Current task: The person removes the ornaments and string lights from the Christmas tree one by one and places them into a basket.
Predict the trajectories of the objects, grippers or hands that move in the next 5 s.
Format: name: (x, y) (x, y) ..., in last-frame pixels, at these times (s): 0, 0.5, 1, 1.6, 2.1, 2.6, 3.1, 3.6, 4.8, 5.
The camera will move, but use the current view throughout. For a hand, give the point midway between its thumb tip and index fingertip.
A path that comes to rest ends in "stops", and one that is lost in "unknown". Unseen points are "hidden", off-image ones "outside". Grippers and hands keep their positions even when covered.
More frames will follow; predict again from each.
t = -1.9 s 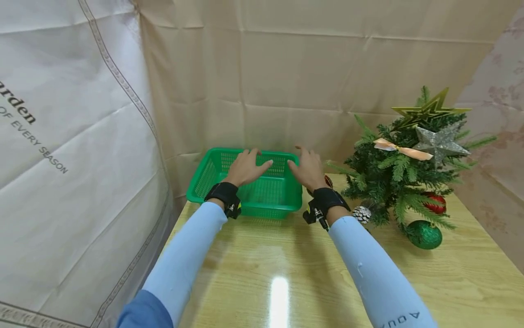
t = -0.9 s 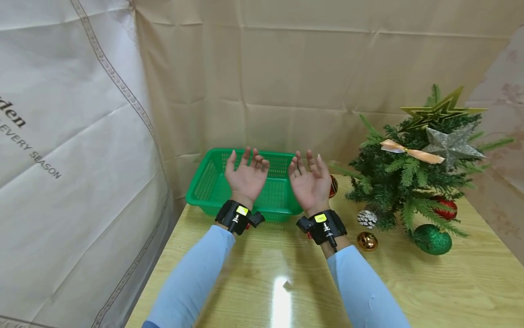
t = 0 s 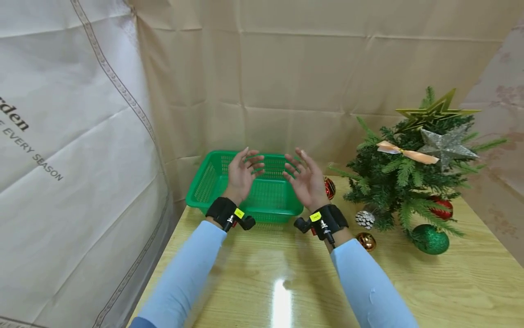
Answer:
red bauble with gold swirls: (329, 189) (329, 189) (329, 189) (329, 189) (323, 191) (323, 188) (323, 191) (323, 191) (311, 183) (308, 181)
left hand: (254, 151) (263, 171) (266, 174) (314, 179) (324, 180) (326, 179) (328, 181) (326, 180) (312, 172) (309, 171)
right hand: (299, 151) (283, 169) (285, 171) (336, 162) (334, 172) (335, 172) (336, 173) (332, 173) (330, 172) (326, 174)

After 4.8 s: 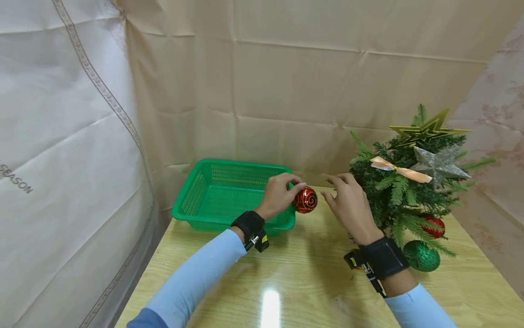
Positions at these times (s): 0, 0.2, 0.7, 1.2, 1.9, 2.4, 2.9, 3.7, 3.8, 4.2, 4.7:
red bauble with gold swirls: (305, 200) (302, 197) (294, 194) (292, 194) (288, 194) (286, 194) (281, 194) (277, 195) (277, 195) (275, 198) (271, 200)
left hand: (305, 185) (302, 183) (293, 179) (289, 178) (285, 178) (281, 178) (277, 178) (272, 179) (271, 179) (270, 181) (266, 183)
right hand: (324, 185) (320, 187) (288, 228) stops

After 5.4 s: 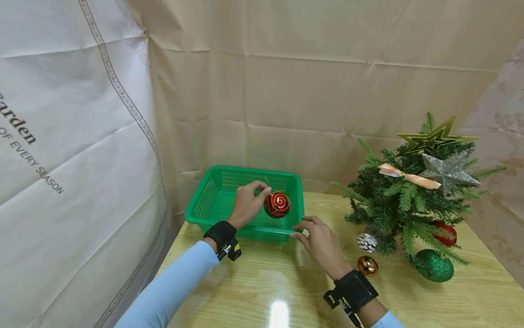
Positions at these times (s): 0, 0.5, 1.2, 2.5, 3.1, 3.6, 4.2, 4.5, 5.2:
red bauble with gold swirls: (277, 205) (276, 208) (275, 211) (275, 217) (276, 218) stops
left hand: (271, 190) (271, 192) (271, 195) (272, 202) (273, 204) (274, 206) (275, 210) (274, 213) (273, 216)

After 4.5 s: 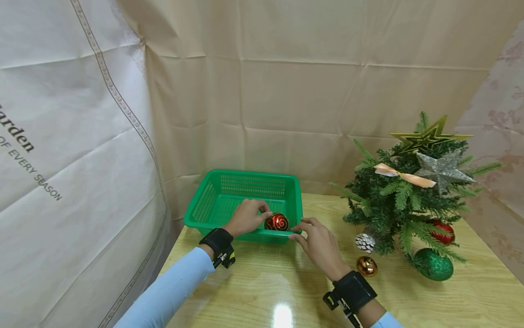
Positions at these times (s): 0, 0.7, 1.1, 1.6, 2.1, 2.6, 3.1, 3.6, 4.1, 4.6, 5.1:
white-tipped pinecone ornament: (364, 242) (364, 242) (364, 242) (364, 242) (364, 242) (364, 242) (364, 242) (369, 246) (365, 245) (361, 240) (334, 223)
left hand: (272, 215) (271, 218) (271, 218) (269, 216) (281, 210) (341, 235) (372, 241) (373, 239) (370, 239) (362, 232) (334, 215)
right hand: (292, 235) (292, 235) (292, 235) (292, 235) (300, 237) (370, 230) (382, 234) (379, 229) (379, 233) (377, 233) (351, 235)

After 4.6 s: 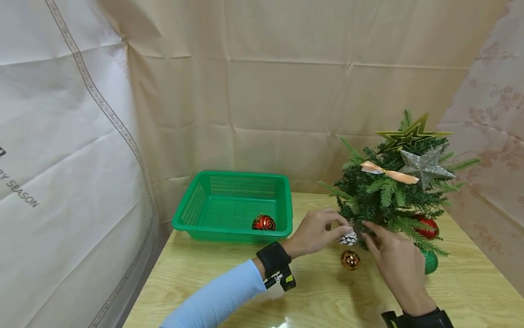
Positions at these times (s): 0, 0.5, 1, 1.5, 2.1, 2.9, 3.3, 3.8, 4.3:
white-tipped pinecone ornament: (348, 238) (322, 222) (303, 214) (297, 212) (291, 210) (284, 210) (279, 209) (273, 209) (271, 211)
left hand: (350, 229) (323, 214) (303, 206) (296, 203) (290, 202) (283, 202) (278, 200) (273, 201) (270, 202)
right hand: (365, 230) (339, 233) (289, 239) (285, 235) stops

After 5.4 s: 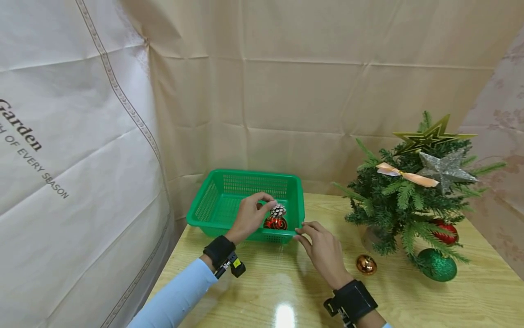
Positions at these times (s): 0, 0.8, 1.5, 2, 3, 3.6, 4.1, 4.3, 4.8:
white-tipped pinecone ornament: (278, 210) (270, 212) (267, 213) (263, 213) (258, 214) (256, 215) (256, 218) stops
left hand: (276, 202) (269, 204) (265, 204) (262, 205) (257, 206) (256, 208) stops

